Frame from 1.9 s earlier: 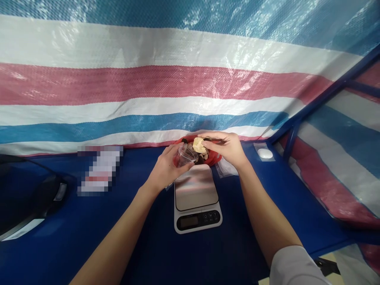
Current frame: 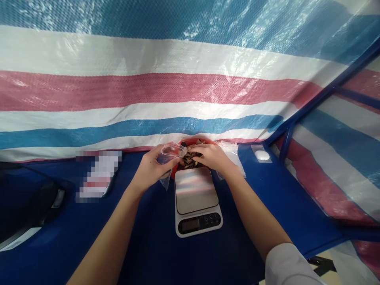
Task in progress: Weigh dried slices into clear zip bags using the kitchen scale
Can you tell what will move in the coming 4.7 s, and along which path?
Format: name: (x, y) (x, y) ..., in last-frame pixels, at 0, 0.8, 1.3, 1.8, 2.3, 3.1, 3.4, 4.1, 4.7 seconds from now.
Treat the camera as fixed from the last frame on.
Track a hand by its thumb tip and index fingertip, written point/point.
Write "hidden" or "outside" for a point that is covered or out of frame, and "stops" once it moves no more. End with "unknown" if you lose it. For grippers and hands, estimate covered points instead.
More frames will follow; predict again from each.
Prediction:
clear zip bag: (169, 162) (173, 163) (178, 166) (177, 167) (170, 163) (168, 162) (168, 162) (169, 162) (177, 165)
dark-edged dried slice: hidden (196, 152) (186, 157) hidden hidden hidden hidden hidden hidden
left hand: (182, 158)/(177, 147) (186, 162)/(184, 150) (192, 168)/(192, 154) (190, 168)/(189, 152) (181, 160)/(177, 147) (180, 159)/(176, 146) (180, 159)/(176, 147) (181, 159)/(177, 147) (189, 168)/(189, 154)
right hand: (195, 156)/(188, 153) (198, 153)/(195, 150) (191, 161)/(186, 160) (189, 161)/(183, 161) (197, 156)/(193, 155) (192, 154)/(191, 154) (189, 156)/(187, 155) (195, 151)/(192, 154) (190, 155)/(186, 156)

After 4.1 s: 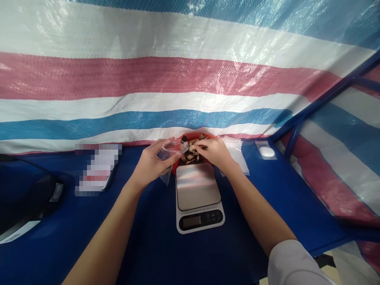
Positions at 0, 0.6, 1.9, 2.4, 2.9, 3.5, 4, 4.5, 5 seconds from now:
clear zip bag: (170, 157) (178, 160) (195, 166) (202, 178) (203, 179) (200, 174) stops
left hand: (182, 154)/(178, 141) (190, 163)/(191, 149) (195, 174)/(191, 148) (193, 182)/(193, 165) (183, 179)/(184, 165) (169, 185)/(167, 168) unknown
right hand: (197, 146)/(194, 148) (192, 150)/(188, 151) (211, 162)/(208, 159) (223, 174)/(220, 170) (230, 172)/(224, 166) (224, 179)/(219, 166) stops

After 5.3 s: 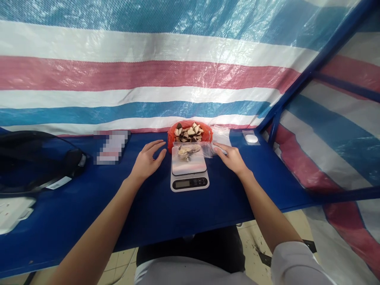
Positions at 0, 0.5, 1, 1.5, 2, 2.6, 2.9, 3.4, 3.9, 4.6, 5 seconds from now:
left hand: (166, 151)/(167, 144) (188, 153)/(190, 148) (186, 152)/(186, 140) (191, 134)/(190, 136) (191, 134)/(188, 138) (184, 136)/(184, 141) (183, 140)/(183, 144) (178, 140)/(178, 142) (178, 140)/(177, 143) (181, 142)/(180, 144) (183, 143)/(181, 144)
right hand: (214, 149)/(211, 144) (204, 148)/(204, 144) (199, 142)/(197, 137) (195, 131)/(191, 127) (199, 130)/(196, 130) (199, 136)/(197, 139) (200, 136)/(199, 141) (199, 138)/(199, 144) (197, 138)/(197, 142) (195, 140)/(195, 143) (194, 141)/(194, 143)

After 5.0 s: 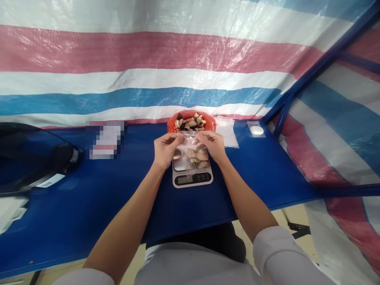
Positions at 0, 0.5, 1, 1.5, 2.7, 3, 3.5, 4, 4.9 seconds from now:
clear zip bag: (192, 153) (191, 154) (192, 157) (193, 157) (193, 156) (192, 156) (190, 151) (179, 147) (149, 143)
left hand: (184, 136)/(182, 137) (186, 137)/(184, 138) (186, 137)/(184, 139) (188, 139)/(187, 140) (188, 137)/(187, 141) (186, 137)/(185, 140) (180, 134)/(183, 139) (162, 128)/(165, 129) (135, 128)/(134, 122)
right hand: (197, 135)/(196, 136) (196, 135)/(195, 137) (195, 136)/(195, 141) (194, 138)/(194, 140) (200, 134)/(199, 137) (197, 136)/(196, 138) (201, 132)/(199, 135) (185, 135)/(184, 132) (159, 139)/(154, 132)

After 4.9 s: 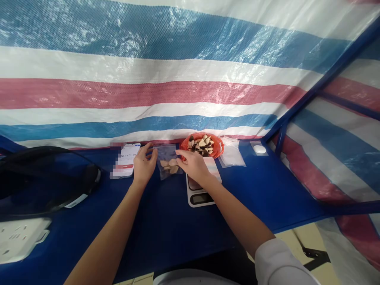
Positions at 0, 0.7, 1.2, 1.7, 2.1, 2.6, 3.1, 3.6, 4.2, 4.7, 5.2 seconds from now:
left hand: (157, 149)/(155, 144) (168, 160)/(171, 156) (168, 156)/(170, 151) (184, 172)/(186, 166) (182, 170)/(183, 161) (184, 175)/(184, 167) (183, 180)/(181, 168) (183, 180)/(181, 168) (184, 180)/(182, 169) (183, 179)/(182, 169) (185, 173)/(185, 169)
right hand: (178, 159)/(172, 153) (172, 170)/(167, 162) (173, 167)/(167, 160) (214, 168)/(208, 163) (227, 169)/(223, 162) (228, 167)/(223, 161) (226, 168)/(223, 161) (225, 156)/(222, 151) (227, 157)/(224, 157) (231, 156)/(228, 155) (239, 157)/(235, 156)

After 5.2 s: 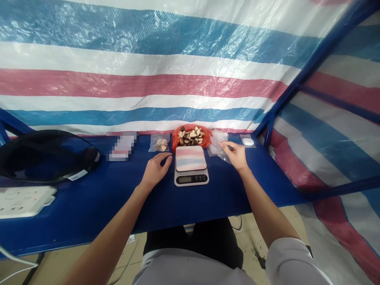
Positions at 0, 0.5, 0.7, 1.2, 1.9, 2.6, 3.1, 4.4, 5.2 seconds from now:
clear zip bag: (218, 146) (197, 151) (196, 153) (189, 152) (183, 154) (177, 153) (181, 149) (181, 145) (170, 139)
left hand: (171, 157)/(173, 155) (189, 143)/(192, 141) (192, 148)/(195, 144) (185, 142)/(183, 140) (180, 134)/(177, 137) (183, 136)/(180, 144) (182, 138)/(178, 142) (190, 149)/(185, 130) (181, 136)/(175, 130)
right hand: (220, 144)/(218, 145) (207, 143)/(204, 145) (206, 142)/(202, 144) (204, 136)/(197, 139) (189, 138)/(186, 139) (183, 141)/(183, 144) (194, 140)/(194, 144) (185, 144)/(188, 148) (190, 127)/(188, 128)

